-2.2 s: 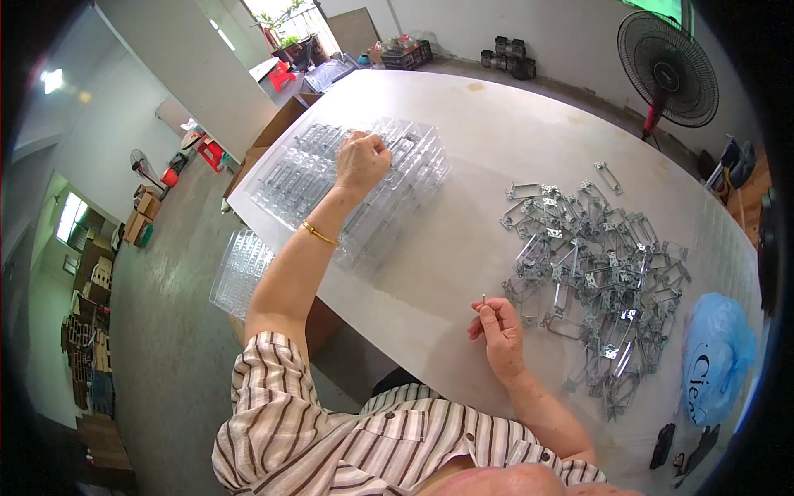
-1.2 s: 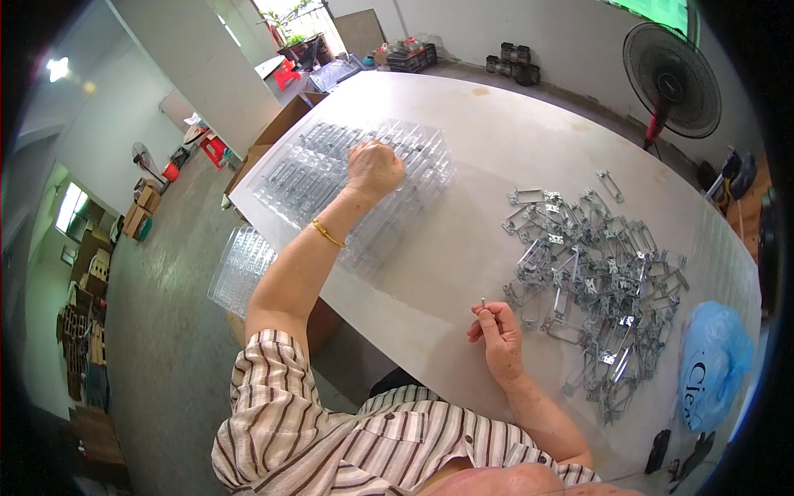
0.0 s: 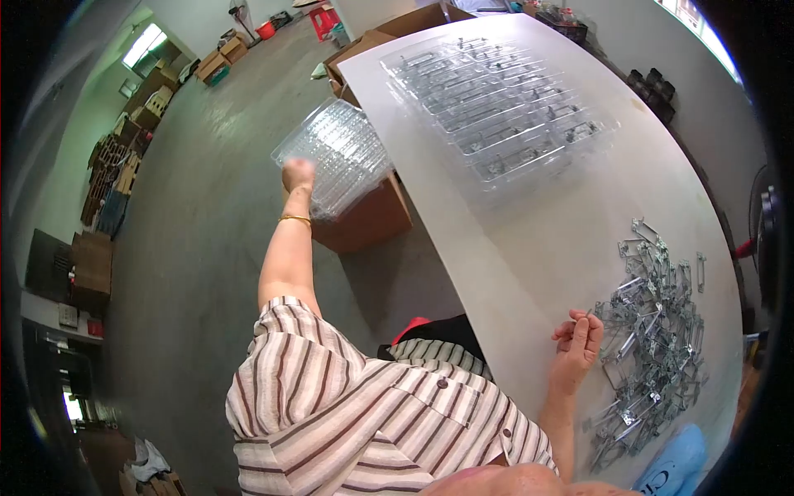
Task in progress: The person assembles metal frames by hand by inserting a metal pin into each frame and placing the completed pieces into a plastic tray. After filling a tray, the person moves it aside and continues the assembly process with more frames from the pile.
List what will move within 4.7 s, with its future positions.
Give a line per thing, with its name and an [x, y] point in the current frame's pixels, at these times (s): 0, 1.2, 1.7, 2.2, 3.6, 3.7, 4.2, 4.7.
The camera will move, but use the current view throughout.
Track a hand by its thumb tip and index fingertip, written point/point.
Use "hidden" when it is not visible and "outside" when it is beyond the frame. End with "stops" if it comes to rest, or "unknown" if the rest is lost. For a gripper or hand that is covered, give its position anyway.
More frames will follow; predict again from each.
clear plastic tray: [336, 154] [334, 149] [334, 149] [334, 149] [329, 155] [329, 155] [326, 155] [297, 161]
thin metal pin: [588, 312] [580, 314] [573, 314] [555, 304] stops
left hand: [304, 162]/[304, 162] [388, 180]/[391, 179] [431, 179]/[431, 175] [436, 177]/[439, 171] [316, 171]/[316, 170] [317, 173]/[317, 171] [313, 173]/[315, 172] [285, 182]/[285, 181]
right hand: [586, 322]/[582, 317] [579, 320]/[574, 320] [568, 320]/[568, 317] [548, 310]/[551, 308] stops

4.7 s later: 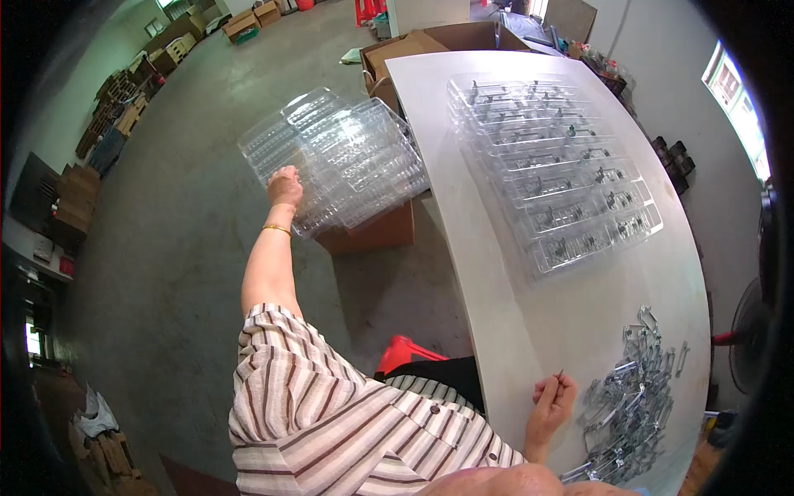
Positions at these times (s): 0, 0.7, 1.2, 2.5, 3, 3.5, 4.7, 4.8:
clear plastic tray: [315, 155] [502, 48] [593, 146] [579, 169] [577, 168] [577, 168] [580, 160] [564, 147]
left hand: [296, 176]/[297, 174] [427, 71]/[422, 71] [558, 134]/[550, 133] [550, 150]/[544, 148] [550, 152]/[542, 146] [554, 152]/[545, 147] [529, 85]/[513, 92] [476, 61]/[467, 68]

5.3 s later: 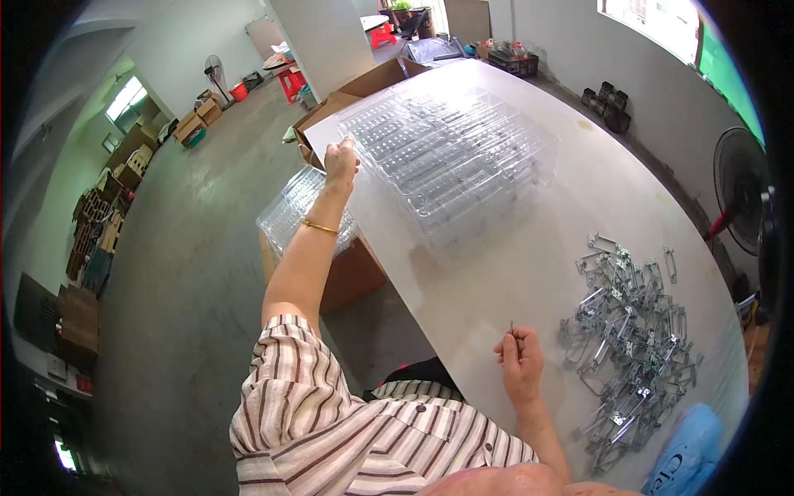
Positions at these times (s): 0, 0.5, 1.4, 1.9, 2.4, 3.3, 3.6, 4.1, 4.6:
thin metal pin: [512, 327] [511, 328] [511, 328] [511, 327] [512, 327] [514, 363] [510, 379] [510, 387] [506, 387]
left hand: [348, 136]/[351, 145] [363, 138]/[364, 155] [365, 139]/[367, 154] [364, 139]/[364, 152] [362, 138]/[358, 151] [572, 284]/[574, 283] [590, 307]/[592, 305] [584, 299]/[583, 298] [585, 299]/[584, 298]
right hand: [510, 338]/[511, 337] [510, 337]/[510, 337] [510, 338]/[511, 338] [509, 339]/[512, 338] [511, 340]/[512, 338] [516, 376]/[515, 372] [512, 392]/[514, 384] [511, 398]/[515, 391] [505, 400]/[507, 393]

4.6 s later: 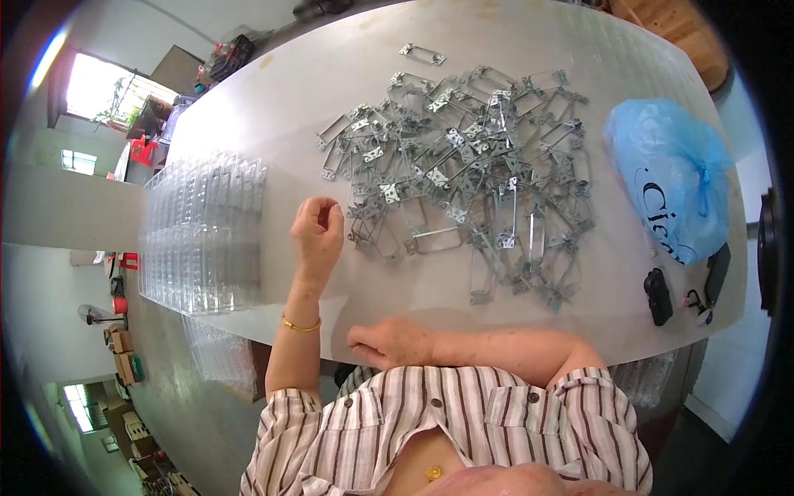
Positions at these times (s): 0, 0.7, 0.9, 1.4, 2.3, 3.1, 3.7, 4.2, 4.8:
rectangular metal frame: hidden hidden hidden hidden hidden hidden [463, 132] [372, 197] [349, 235]
left hand: [337, 207]/[336, 207] [368, 209]/[367, 204] [375, 209]/[377, 204] [403, 194]/[404, 189] [493, 124]/[497, 114] [487, 125]/[499, 116] [470, 136]/[466, 123] [372, 238]/[376, 212] [340, 224]/[355, 240]
right hand: [362, 352]/[358, 345] [364, 351]/[362, 344] [363, 350]/[363, 344] [362, 350]/[360, 344] [356, 349]/[340, 325] [358, 351]/[341, 329] [359, 351]/[359, 343] stops

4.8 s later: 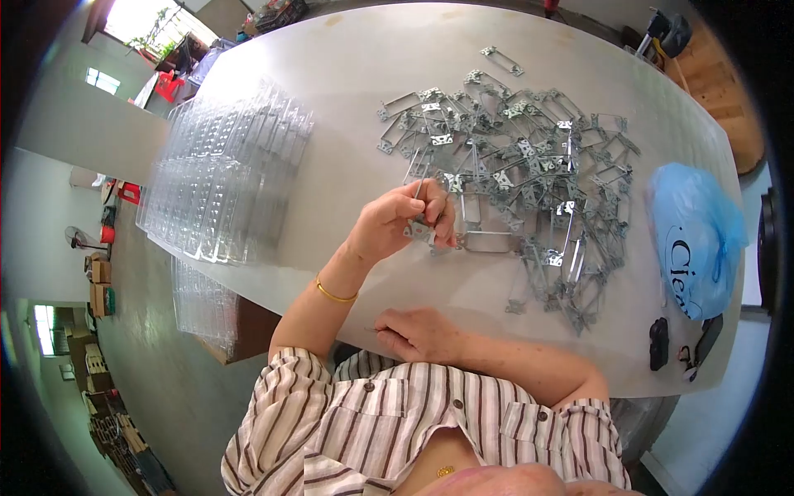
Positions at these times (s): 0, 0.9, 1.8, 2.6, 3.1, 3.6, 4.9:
thin metal pin: [375, 330] [370, 327] [370, 327] [370, 327] [377, 323] [455, 236] [467, 242]
rectangular metal frame: [424, 211] [409, 229] [412, 231] [411, 226] [409, 225] [416, 231] [439, 240]
left hand: [420, 196]/[427, 218] [409, 189]/[406, 233] [401, 187]/[410, 228] [402, 187]/[415, 219] [397, 188]/[443, 205] [405, 218]/[438, 219] [432, 244]/[440, 236]
right hand: [384, 339]/[386, 329] [382, 333]/[383, 324] [382, 335]/[382, 323] [382, 335]/[384, 325] [387, 336]/[383, 326] [460, 248]/[458, 246] [469, 251]/[472, 243]

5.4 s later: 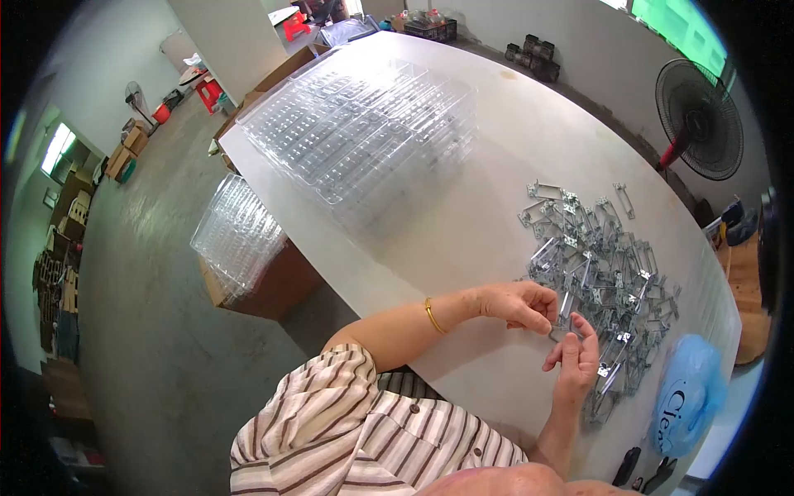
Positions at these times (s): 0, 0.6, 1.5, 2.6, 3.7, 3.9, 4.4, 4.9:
left hand: [548, 333]/[547, 326] [548, 330]/[548, 328] [540, 344]/[544, 333] [557, 303]/[555, 318] [546, 336]/[543, 334] [544, 347]/[543, 343] [558, 309]/[557, 325] [562, 308]/[562, 325]
right hand: [575, 333]/[575, 318] [572, 335]/[567, 323] [576, 331]/[575, 329] [572, 333]/[567, 333] [578, 330]/[564, 334] [570, 334]/[561, 340] [594, 333]/[590, 334] [579, 338]/[585, 334]

